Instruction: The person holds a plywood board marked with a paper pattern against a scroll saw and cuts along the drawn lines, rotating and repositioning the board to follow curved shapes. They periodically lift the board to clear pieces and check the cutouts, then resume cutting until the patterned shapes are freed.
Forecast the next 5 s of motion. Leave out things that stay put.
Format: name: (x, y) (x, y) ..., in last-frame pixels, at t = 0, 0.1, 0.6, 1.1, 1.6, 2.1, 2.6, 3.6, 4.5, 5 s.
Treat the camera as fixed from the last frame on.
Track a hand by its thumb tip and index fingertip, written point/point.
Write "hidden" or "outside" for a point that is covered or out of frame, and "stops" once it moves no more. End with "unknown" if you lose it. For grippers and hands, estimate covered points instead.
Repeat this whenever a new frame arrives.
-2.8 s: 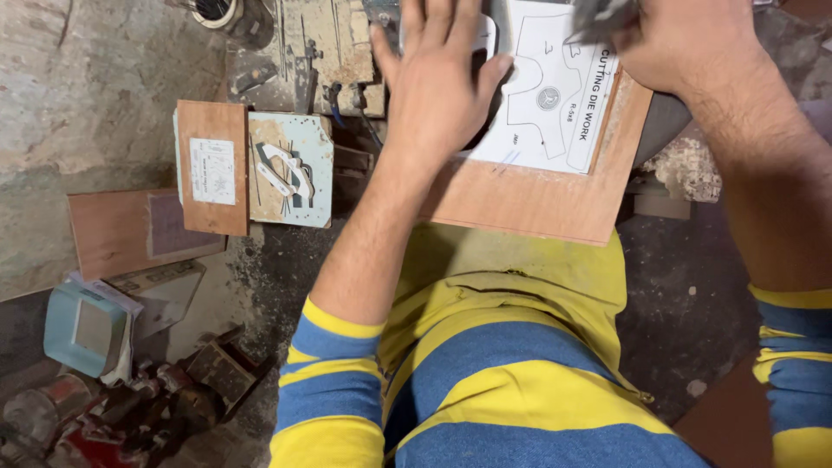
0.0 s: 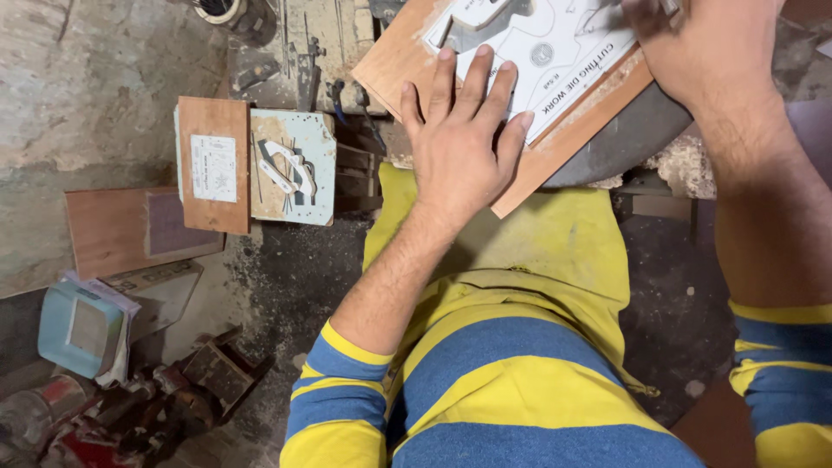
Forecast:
plywood board with paper pattern: (533, 58) (534, 55) (527, 47) (520, 41) (499, 32) outside outside outside outside outside
left hand: (524, 118)/(508, 66) (519, 114)/(508, 62) (489, 74)/(497, 43) (460, 43)/(472, 16) (434, 23)/outside outside outside outside outside outside

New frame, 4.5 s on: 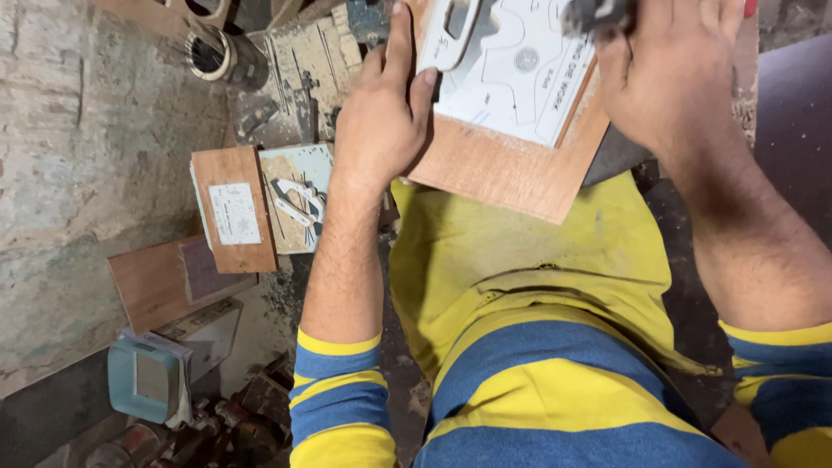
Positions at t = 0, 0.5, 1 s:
left hand: (430, 77)/(396, 10) (432, 65)/outside (434, 64)/outside
right hand: (621, 52)/(641, 11) (619, 31)/(645, 35) (645, 24)/(657, 3)

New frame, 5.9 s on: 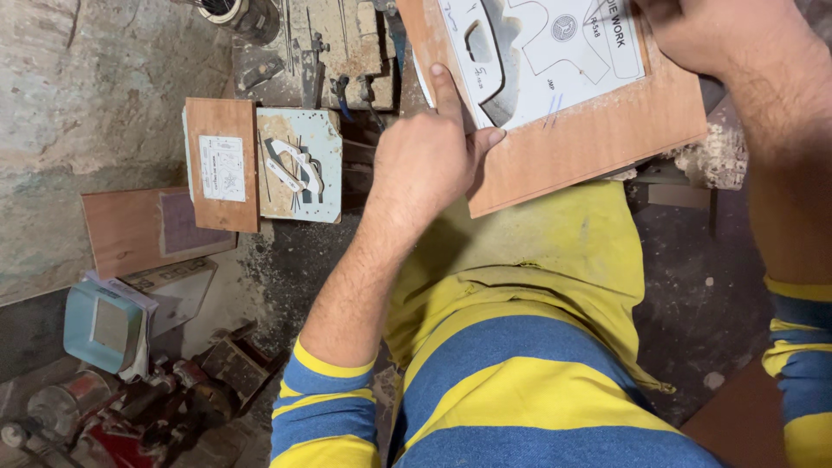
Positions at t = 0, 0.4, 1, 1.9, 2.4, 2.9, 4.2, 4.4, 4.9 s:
plywood board with paper pattern: (553, 65) (549, 64) (553, 64) (551, 64) (558, 69) (564, 74) (569, 78) stops
left hand: (503, 132)/(432, 64) (483, 115)/(426, 39) (532, 128)/(509, 72) (546, 141)/(516, 85) (531, 130)/(515, 74) (524, 119)/(518, 61) (524, 95)/(529, 40) (524, 93)/(530, 37) (527, 87)/(533, 33)

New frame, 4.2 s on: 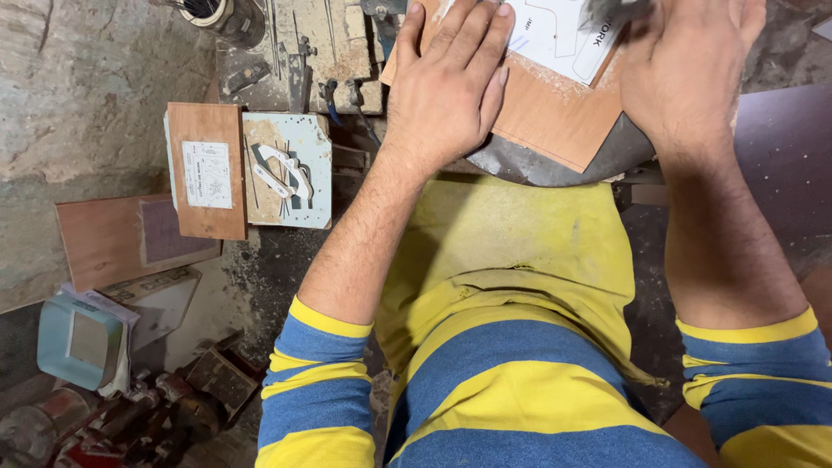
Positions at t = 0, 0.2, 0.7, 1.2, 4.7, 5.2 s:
plywood board with paper pattern: (546, 49) (547, 49) (550, 46) (549, 47) (521, 18) (526, 13)
left hand: (500, 67)/(504, 8) (501, 65)/(505, 6) (504, 59)/(508, 1) (502, 53)/outside (504, 69)/(495, 6) (514, 6)/outside
right hand: (666, 22)/(658, 1) (666, 25)/(655, 6) (667, 22)/(657, 14) (663, 27)/(651, 22) unknown

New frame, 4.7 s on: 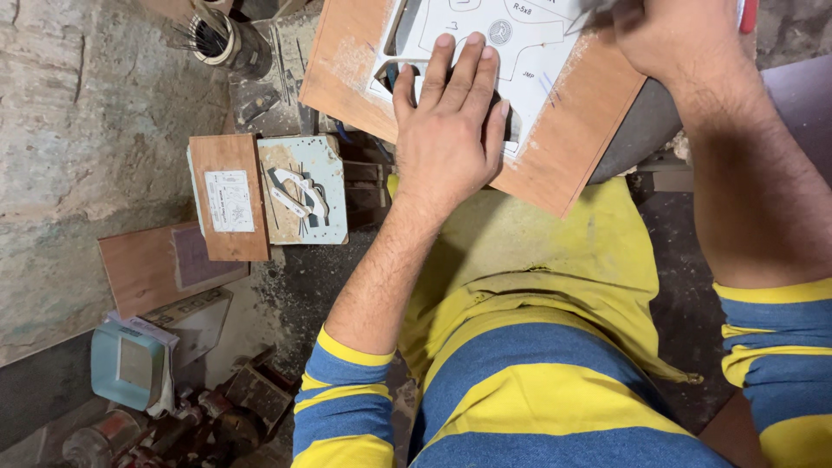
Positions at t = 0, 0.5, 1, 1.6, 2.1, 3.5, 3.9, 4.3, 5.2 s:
plywood board with paper pattern: (510, 62) (514, 58) (503, 58) (546, 121) (565, 116) (565, 108) (569, 105) stops
left hand: (499, 107)/(486, 54) (502, 54)/(494, 8) unknown

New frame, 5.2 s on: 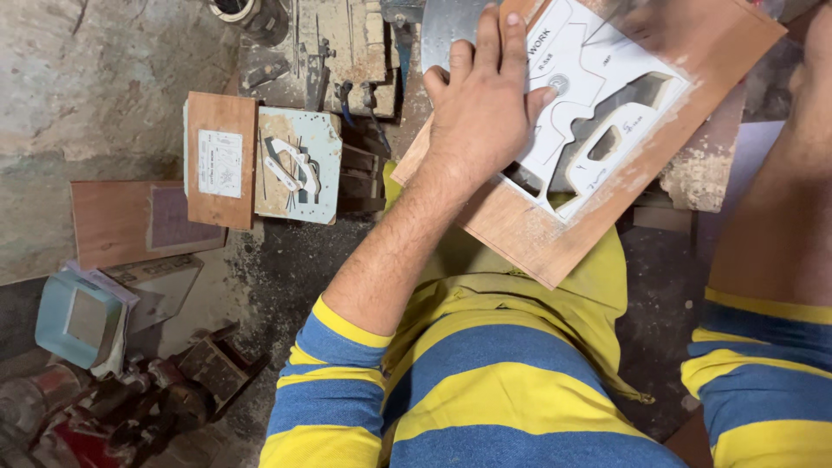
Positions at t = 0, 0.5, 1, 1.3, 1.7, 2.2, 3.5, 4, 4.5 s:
plywood board with paper pattern: (585, 110) (575, 107) (571, 105) (571, 102) (585, 92) (589, 98) (602, 110) (544, 143) (544, 143)
white cut-out piece with round logo: (562, 88) (551, 86) (549, 84) (554, 81) (562, 80) hidden (291, 149) (270, 160) (270, 160)
left hand: (545, 96)/(508, 15) (528, 95)/(493, 14) (524, 92)/(490, 13) (530, 83)/outside (537, 70)/outside (484, 117)/(470, 78) (309, 169)/(262, 174) (378, 69)/(367, 48) (587, 43)/(571, 16)

